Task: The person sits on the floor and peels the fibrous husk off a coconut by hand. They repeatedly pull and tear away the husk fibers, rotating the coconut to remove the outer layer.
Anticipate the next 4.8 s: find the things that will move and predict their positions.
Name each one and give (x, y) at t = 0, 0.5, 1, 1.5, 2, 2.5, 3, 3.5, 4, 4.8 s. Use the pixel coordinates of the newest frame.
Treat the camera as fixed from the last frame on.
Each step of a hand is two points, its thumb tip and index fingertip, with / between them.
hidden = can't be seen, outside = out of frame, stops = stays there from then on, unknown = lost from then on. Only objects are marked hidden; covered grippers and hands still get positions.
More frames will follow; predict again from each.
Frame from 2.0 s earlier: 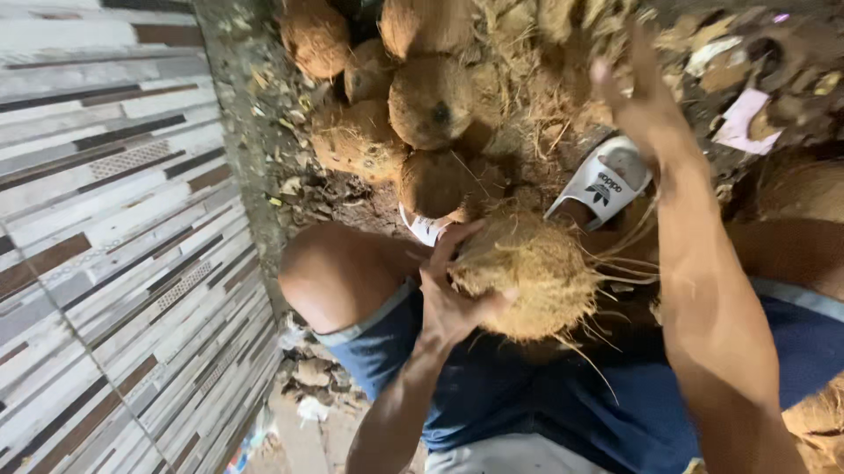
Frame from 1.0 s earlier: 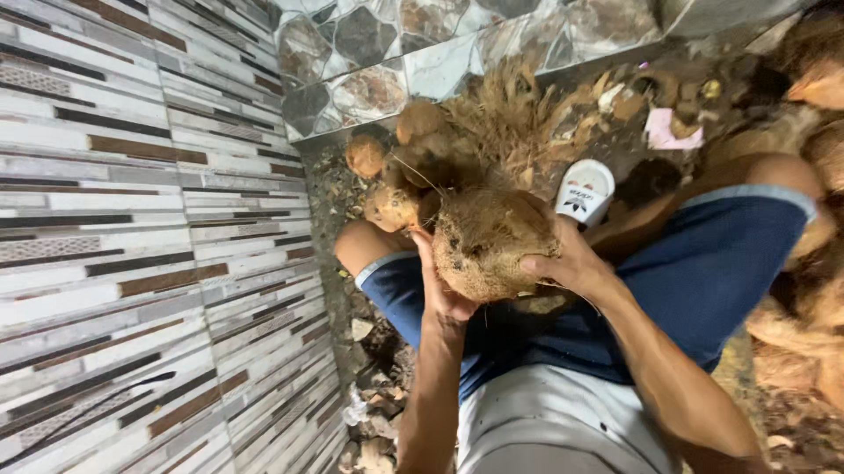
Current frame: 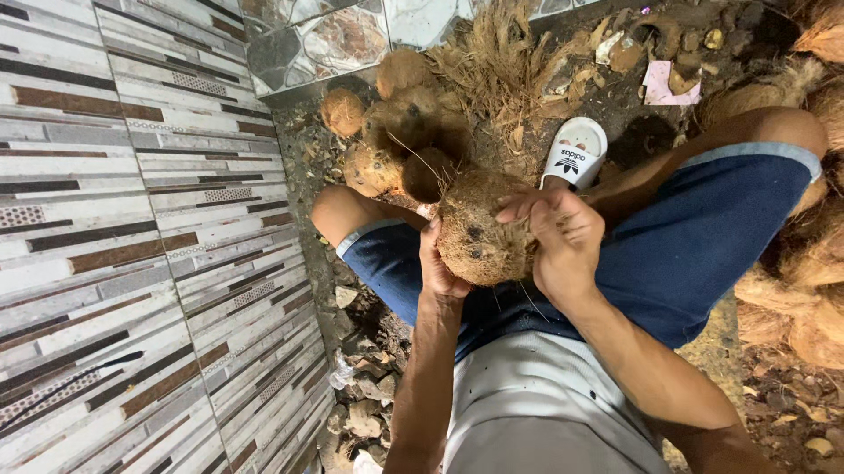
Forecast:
fibrous brown coconut: (484, 229) (481, 225) (487, 231) (491, 227) (486, 237) (496, 208) (495, 229) (496, 225) (504, 231) (498, 221)
left hand: (439, 218)/(466, 210) (432, 211)/(465, 202) (438, 217)/(470, 206) (442, 211)/(474, 204) (436, 218)/(477, 205) (494, 242)/(451, 174) (482, 226)/(467, 190) (483, 217)/(467, 188) (472, 224)/(467, 196) (460, 212)/(456, 178)
right hand: (538, 211)/(524, 224) (505, 228)/(487, 216) (557, 174)/(540, 201) (542, 205)/(510, 220) (554, 165)/(541, 208) (560, 161)/(538, 205) (565, 162)/(551, 198) (526, 183)/(502, 209) (574, 139)/(568, 175) (586, 123)/(564, 160)

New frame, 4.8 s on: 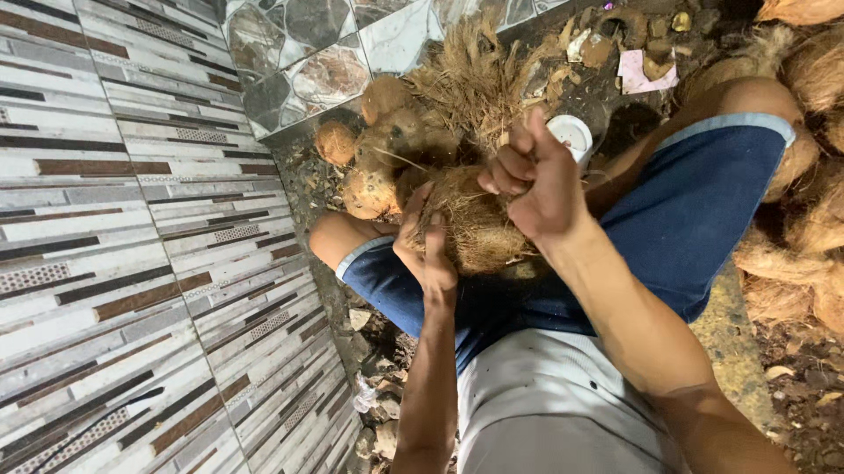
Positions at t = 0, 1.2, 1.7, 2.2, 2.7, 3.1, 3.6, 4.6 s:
fibrous brown coconut: (475, 221) (478, 217) (488, 212) (479, 206) (475, 205) (456, 204) (451, 206) (436, 206)
bunch of coconut husk fibers: hidden (521, 126) (504, 115) (554, 83) (510, 87) (553, 66) (515, 68) (506, 75)
left hand: (436, 217)/(431, 186) (436, 194)/(428, 179) (427, 208)/(418, 231) (420, 211)/(424, 216) (411, 192)/(427, 194) (399, 199)/(420, 178) (404, 209)/(420, 186) (384, 216)/(404, 190)
right hand: (541, 118)/(525, 156) (549, 116)/(524, 155) (541, 134)/(501, 112) (547, 121)/(543, 139) (519, 131)/(488, 150) (562, 106)/(539, 137) (533, 107)/(507, 137) (518, 105)/(497, 126)

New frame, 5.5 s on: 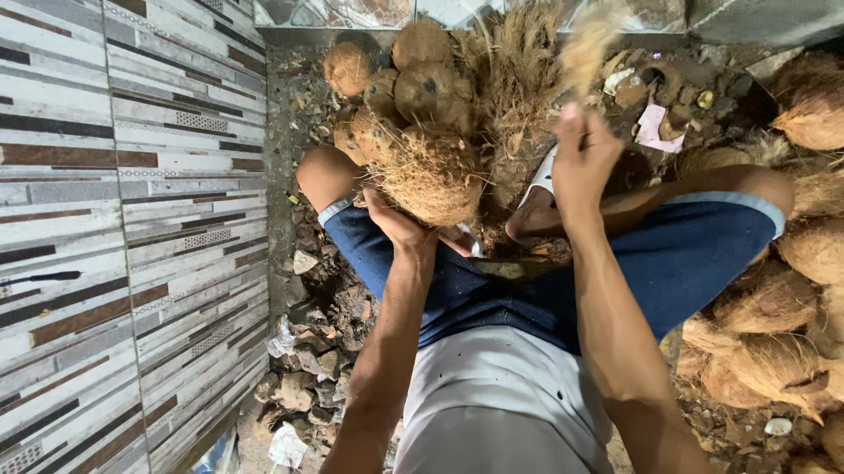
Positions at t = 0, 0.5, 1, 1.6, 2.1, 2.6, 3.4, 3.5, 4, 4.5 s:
fibrous brown coconut: (431, 175) (442, 173) (462, 163) (457, 155) (468, 211) (458, 146) (478, 185) (484, 183) (520, 209) (511, 180)
bunch of coconut husk fibers: (587, 55) (513, 154) (516, 143) (534, 46) hidden hidden hidden hidden hidden hidden
left hand: (375, 183)/(392, 162) (383, 163)/(384, 167) (435, 117)/(422, 133) (420, 138)/(444, 134) (427, 198)/(436, 198) (423, 133)/(446, 131) (439, 163)/(423, 160) (469, 169)/(457, 150) (414, 194)/(441, 168) (456, 205)/(474, 176)
right hand: (573, 114)/(558, 143) (539, 163)/(529, 149) (518, 157)/(523, 166) (537, 82)/(541, 71) (456, 100)/(502, 48) (467, 95)/(496, 70) (501, 228)/(530, 164) (499, 244)/(529, 174) (593, 192)/(552, 174) (564, 211)/(554, 171)

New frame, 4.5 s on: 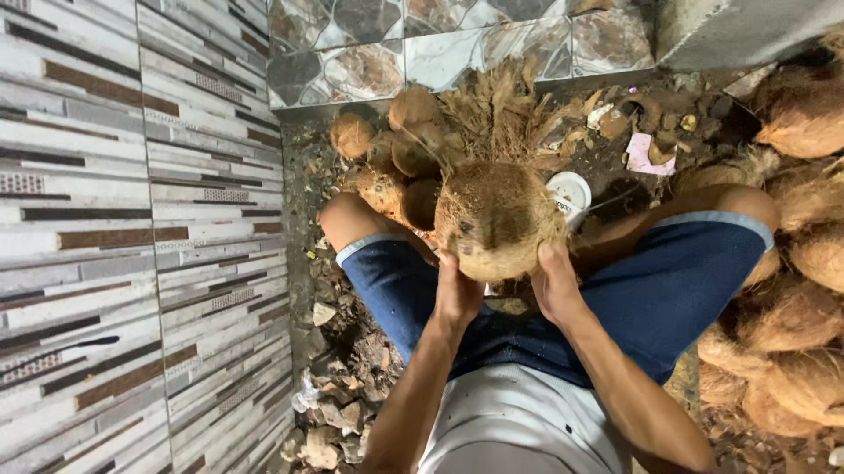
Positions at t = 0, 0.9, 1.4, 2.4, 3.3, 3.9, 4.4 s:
fibrous brown coconut: (496, 220) (509, 268) (509, 266) (511, 263) (500, 258) (455, 230) (467, 233)
left hand: (447, 247)/(464, 219) (474, 256)/(481, 245) (478, 253)/(484, 247) (476, 256)/(477, 240) (457, 254)/(475, 247) (380, 216)/(435, 208) (423, 201)/(454, 204)
right hand: (544, 243)/(537, 207) (498, 280)/(490, 264) (521, 244)/(518, 245) (563, 208)/(544, 211) (629, 188)/(601, 202) (529, 200)/(509, 219) (536, 153)/(534, 165)

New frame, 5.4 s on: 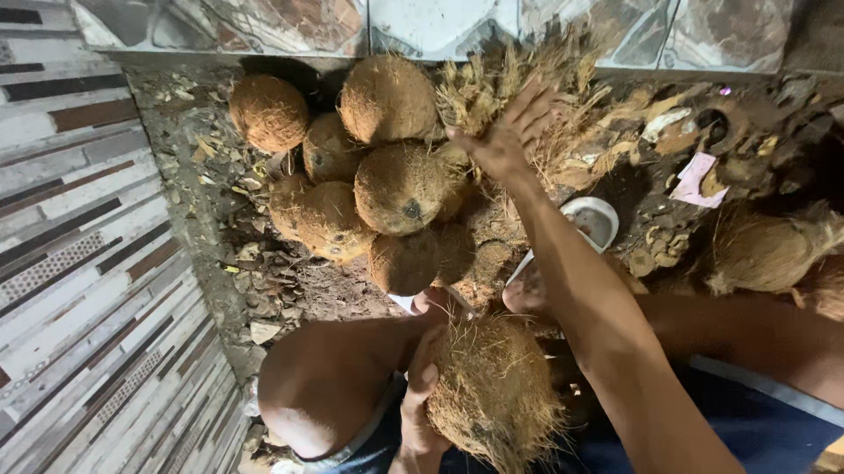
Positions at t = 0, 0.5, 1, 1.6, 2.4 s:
fibrous brown coconut: (492, 388) (481, 400) (468, 368) outside outside
left hand: (435, 370)/(443, 330) (429, 392)/(440, 343) (393, 385)/(432, 342) outside outside/(518, 436)
right hand: (445, 136)/(527, 92) (449, 138)/(499, 102) (585, 387)/(581, 279) outside outside

